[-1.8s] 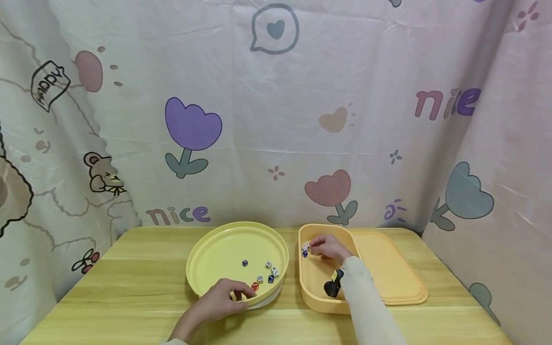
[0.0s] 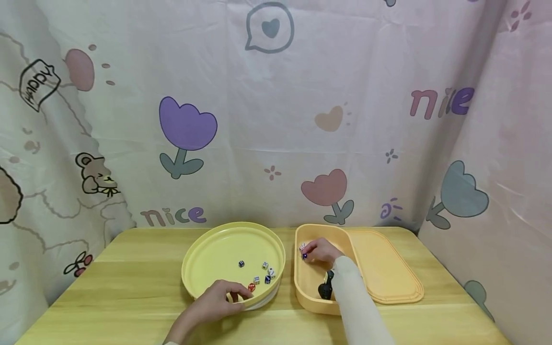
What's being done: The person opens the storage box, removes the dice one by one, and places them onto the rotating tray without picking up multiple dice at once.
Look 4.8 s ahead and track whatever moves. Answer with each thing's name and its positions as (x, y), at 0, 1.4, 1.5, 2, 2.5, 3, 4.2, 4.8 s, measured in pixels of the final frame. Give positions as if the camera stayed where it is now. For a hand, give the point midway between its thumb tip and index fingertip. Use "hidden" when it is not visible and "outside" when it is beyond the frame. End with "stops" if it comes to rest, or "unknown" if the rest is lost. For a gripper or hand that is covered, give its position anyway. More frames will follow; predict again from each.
dark blue die: (304, 257) (276, 251) (273, 255) (264, 263) (224, 275) stops
right hand: (299, 261) (271, 254) (268, 259) (259, 268) (262, 261) (262, 261) (290, 227) (303, 231)

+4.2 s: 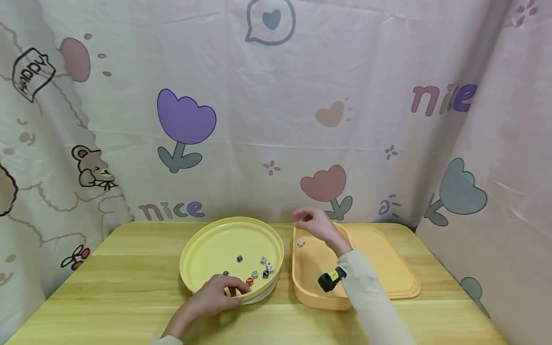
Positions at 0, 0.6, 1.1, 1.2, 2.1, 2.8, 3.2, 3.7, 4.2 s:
white die: (302, 241) (302, 241) (302, 241) (302, 241) (301, 243) (302, 241) (301, 230) (299, 222) (289, 226)
right hand: (289, 223) (302, 227) (299, 239) (300, 242) (297, 248) (297, 245) (298, 234) (294, 226) (283, 231)

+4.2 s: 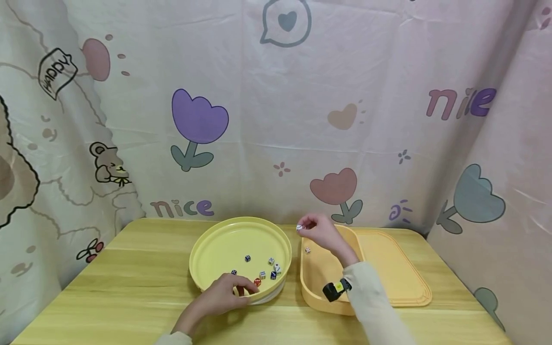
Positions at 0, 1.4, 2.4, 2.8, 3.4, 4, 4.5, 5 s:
white die: (299, 227) (273, 260) (271, 280) stops
right hand: (293, 233) (266, 266) (265, 263) (266, 261) (285, 243) (303, 228) (307, 228) (304, 242)

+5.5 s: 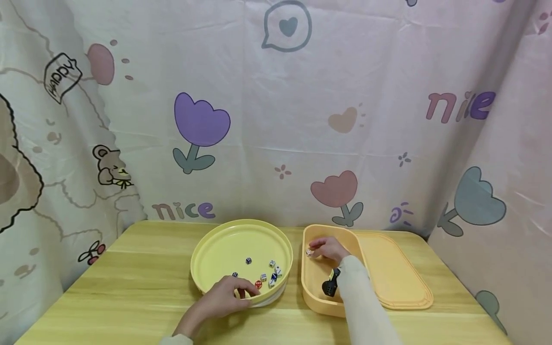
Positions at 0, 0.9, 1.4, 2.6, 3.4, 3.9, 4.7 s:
white die: (309, 253) (309, 252) (308, 249) (304, 228) (285, 250) (275, 259) (275, 278)
right hand: (306, 255) (303, 257) (303, 254) (298, 233) (278, 255) (267, 264) (271, 260)

